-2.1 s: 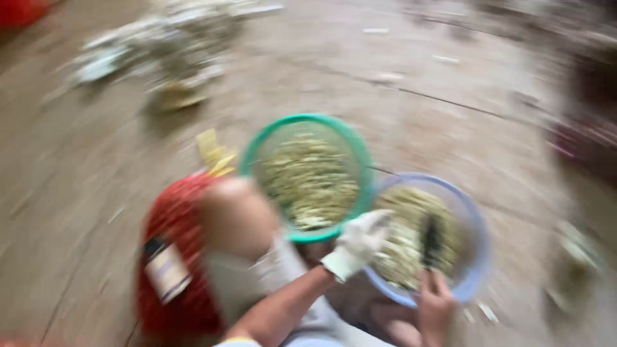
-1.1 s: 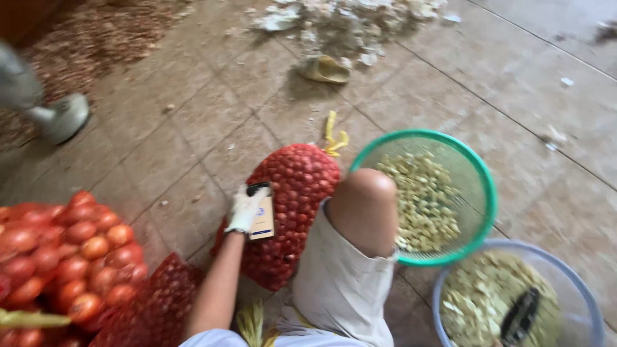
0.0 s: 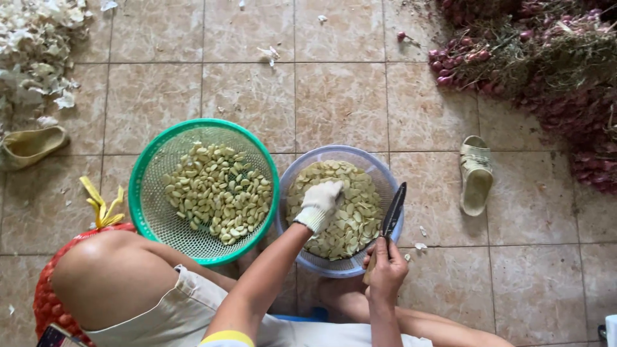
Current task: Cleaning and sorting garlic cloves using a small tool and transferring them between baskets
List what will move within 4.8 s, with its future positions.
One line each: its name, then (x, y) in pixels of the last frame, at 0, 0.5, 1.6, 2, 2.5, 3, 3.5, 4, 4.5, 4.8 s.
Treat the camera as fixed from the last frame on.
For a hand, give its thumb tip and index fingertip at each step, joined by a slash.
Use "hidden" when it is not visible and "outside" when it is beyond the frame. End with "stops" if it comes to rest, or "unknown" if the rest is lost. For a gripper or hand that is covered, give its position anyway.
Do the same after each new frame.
black slicing knife: (392, 216) (382, 212) (311, 225) (320, 212) (315, 220) (318, 224) (319, 222) (338, 210) (329, 210) (332, 210)
left hand: (343, 195)/(342, 187) (345, 202)/(355, 196) (298, 212)/(314, 214) unknown
right hand: (380, 239)/(374, 241) (369, 234)/(366, 239) (319, 244)/(326, 233) (321, 234)/(331, 223) (318, 241)/(322, 230) (322, 243)/(323, 233) (331, 240)/(328, 235) (338, 231)/(343, 223) (330, 240)/(342, 227) (332, 240)/(347, 228)

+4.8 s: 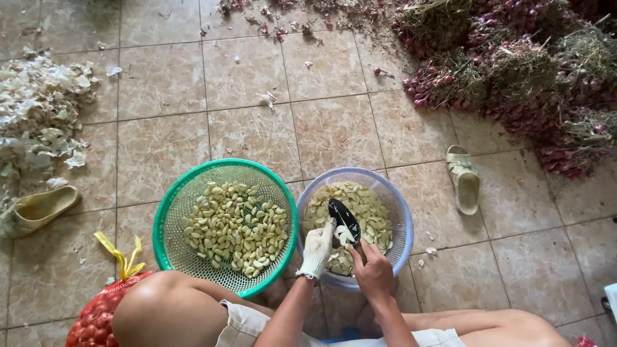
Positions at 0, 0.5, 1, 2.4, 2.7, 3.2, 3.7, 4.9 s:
black slicing knife: (345, 224) (354, 219) (350, 211) (337, 223) (344, 228) (323, 236) (330, 227) (342, 226)
left hand: (332, 220)/(338, 240) (340, 234)/(337, 230) (227, 230)/(230, 230) (334, 244)/(337, 238) (303, 222)/(321, 216) (310, 240)/(309, 220) (313, 231)/(325, 235) (320, 221)/(338, 218)
right hand: (350, 251)/(361, 238) (359, 246)/(367, 230) (352, 239)/(364, 225) (336, 256)/(348, 239) (349, 260)/(351, 250) (333, 261)/(337, 247) (337, 252)/(344, 239) (348, 250)/(351, 254)

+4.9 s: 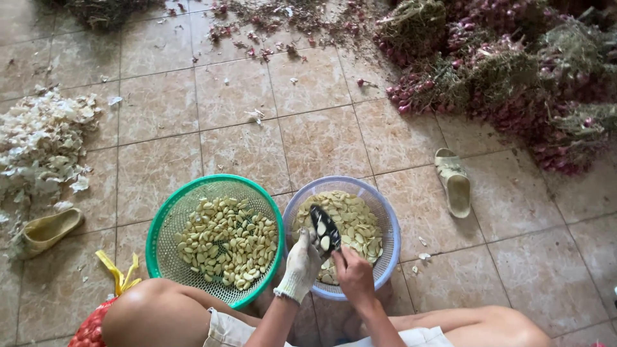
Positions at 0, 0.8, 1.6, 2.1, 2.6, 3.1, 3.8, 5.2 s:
black slicing knife: (327, 232) (335, 227) (336, 225) (331, 227) (331, 227) (321, 231) (312, 242) (315, 241)
left hand: (304, 228)/(323, 224) (329, 243)/(331, 244) (268, 230)/(269, 223) (250, 245)/(256, 246) (246, 243)/(250, 235) (273, 234)/(272, 221) (284, 235)/(283, 221) (296, 228)/(309, 225)
right hand: (332, 255)/(336, 260) (345, 253)/(349, 241) (340, 251)/(350, 235) (335, 253)/(346, 238) (334, 253)/(346, 240) (327, 259)/(334, 247) (322, 270)/(327, 256) (321, 268)/(329, 253)

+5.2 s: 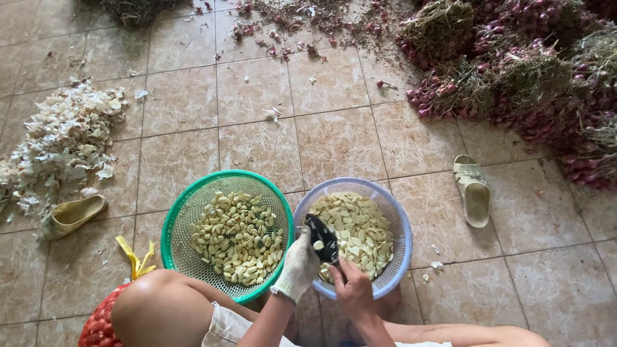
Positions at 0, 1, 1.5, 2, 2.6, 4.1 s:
black slicing knife: (324, 242) (326, 240) (323, 245) (330, 239) (358, 225) (344, 226)
left hand: (306, 227)/(320, 225) (318, 228)/(325, 239) (307, 221)/(329, 222) (321, 223)/(335, 240) (319, 235)/(319, 233) (222, 218)/(221, 224)
right hand: (329, 269)/(338, 255) (334, 266)/(343, 252) (330, 271)/(337, 259) (339, 265)/(347, 251) (361, 252)/(373, 240) (346, 250)/(357, 238)

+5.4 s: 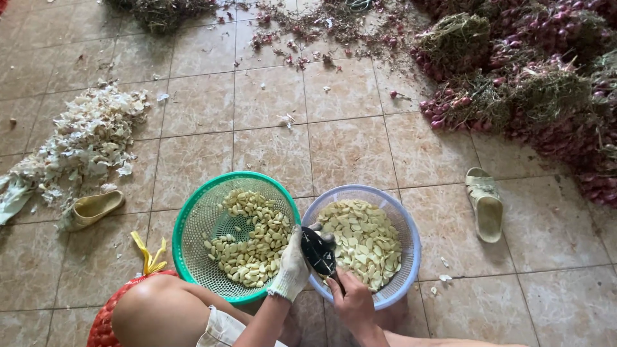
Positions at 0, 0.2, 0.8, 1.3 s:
black slicing knife: (319, 254) (323, 248) (324, 254) (339, 243)
left hand: (298, 226)/(320, 224) (306, 234)/(319, 228) (307, 228)/(326, 226) (321, 237)/(334, 233)
right hand: (329, 281)/(334, 267) (333, 275)/(339, 262) (331, 279)/(338, 268) (343, 269)/(353, 257)

